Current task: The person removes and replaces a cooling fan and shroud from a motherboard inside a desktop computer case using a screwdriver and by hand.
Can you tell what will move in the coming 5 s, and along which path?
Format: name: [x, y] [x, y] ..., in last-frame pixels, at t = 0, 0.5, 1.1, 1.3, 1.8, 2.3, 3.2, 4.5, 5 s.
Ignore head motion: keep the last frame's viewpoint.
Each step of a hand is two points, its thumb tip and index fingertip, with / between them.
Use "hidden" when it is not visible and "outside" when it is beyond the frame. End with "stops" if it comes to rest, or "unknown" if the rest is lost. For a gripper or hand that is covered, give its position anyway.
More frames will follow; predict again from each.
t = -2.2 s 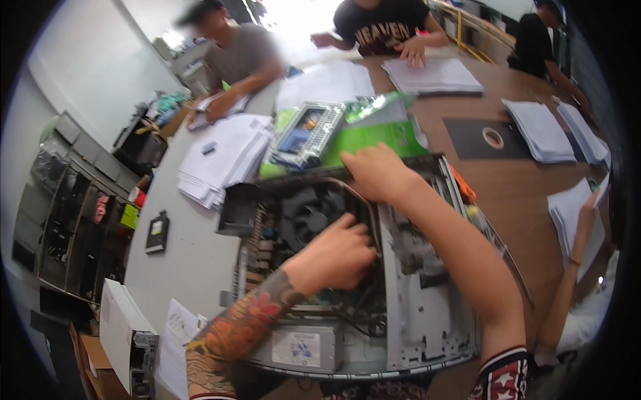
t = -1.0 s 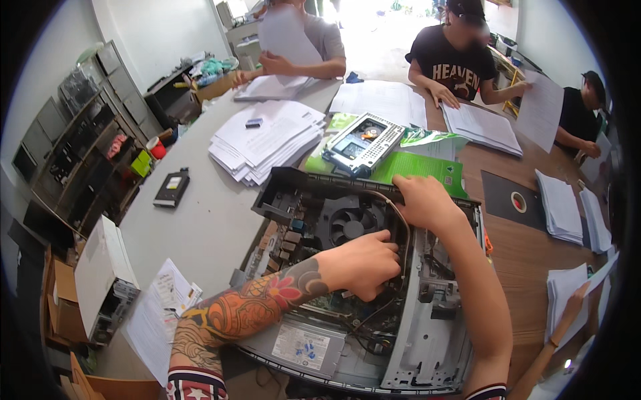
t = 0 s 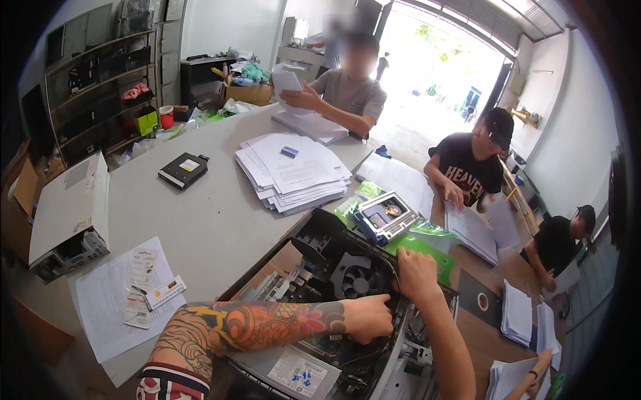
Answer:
left hand: [362, 336]/[370, 331] [360, 337]/[363, 334] [350, 335]/[351, 327] [353, 335]/[352, 328] [351, 333]/[353, 324] [348, 332]/[346, 327] [349, 335]/[347, 329] [353, 334]/[355, 329] [346, 333]/[349, 328]
right hand: [402, 272]/[404, 260] [397, 272]/[399, 262] [388, 267]/[389, 261] [388, 268]/[389, 262] [379, 266]/[382, 257] [383, 268]/[384, 258] [388, 268]/[388, 259] [383, 266]/[385, 259] [381, 267]/[383, 258]

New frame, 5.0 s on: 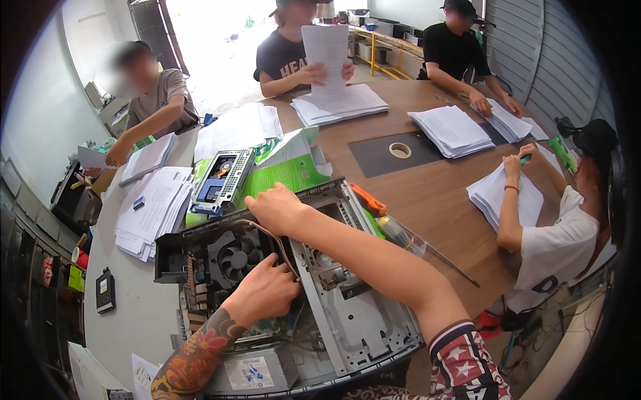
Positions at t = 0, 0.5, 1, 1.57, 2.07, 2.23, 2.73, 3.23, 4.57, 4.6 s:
left hand: [285, 298]/[283, 291] [288, 296]/[287, 288] [294, 291]/[287, 290] [298, 290]/[294, 290] [298, 290]/[295, 288] [298, 292]/[295, 289] [296, 293]/[293, 288] [289, 296]/[291, 290] [287, 282]/[282, 277] [287, 281]/[281, 276]
right hand: [264, 218]/[259, 209] [266, 218]/[260, 210] [266, 214]/[262, 207] [270, 213]/[266, 206] [273, 213]/[267, 205] [275, 215]/[269, 202] [273, 209]/[269, 203] [270, 210]/[267, 204] stops

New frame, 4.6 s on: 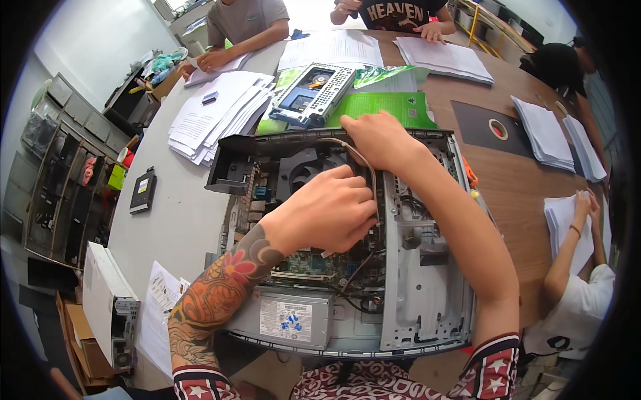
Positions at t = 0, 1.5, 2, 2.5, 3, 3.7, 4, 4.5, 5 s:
brown and white power cable bundle: [371, 170] [299, 191] [316, 189] stops
left hand: [363, 223]/[358, 216] [349, 237]/[348, 224] [358, 235]/[354, 229] [360, 241]/[357, 234] [358, 241]/[360, 234] [371, 236]/[358, 230] [370, 234]/[364, 231] stops

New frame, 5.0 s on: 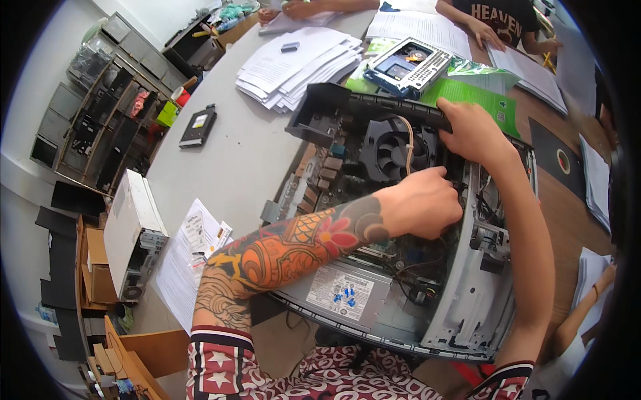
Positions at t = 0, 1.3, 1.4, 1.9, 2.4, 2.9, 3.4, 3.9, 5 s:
left hand: [433, 225]/[432, 218] [419, 228]/[424, 219] [419, 229]/[423, 220] [417, 232]/[422, 223] [417, 229]/[420, 217] [409, 221]/[419, 215] [415, 220]/[421, 215] [421, 219]/[423, 214] [408, 211]/[420, 205]
right hand: [446, 132]/[449, 115] [446, 133]/[447, 114] [446, 133]/[449, 116] [444, 133]/[445, 117] [444, 133]/[444, 118] [432, 133]/[429, 119] [430, 134]/[428, 119] [432, 134]/[430, 119] [419, 128]/[419, 106]

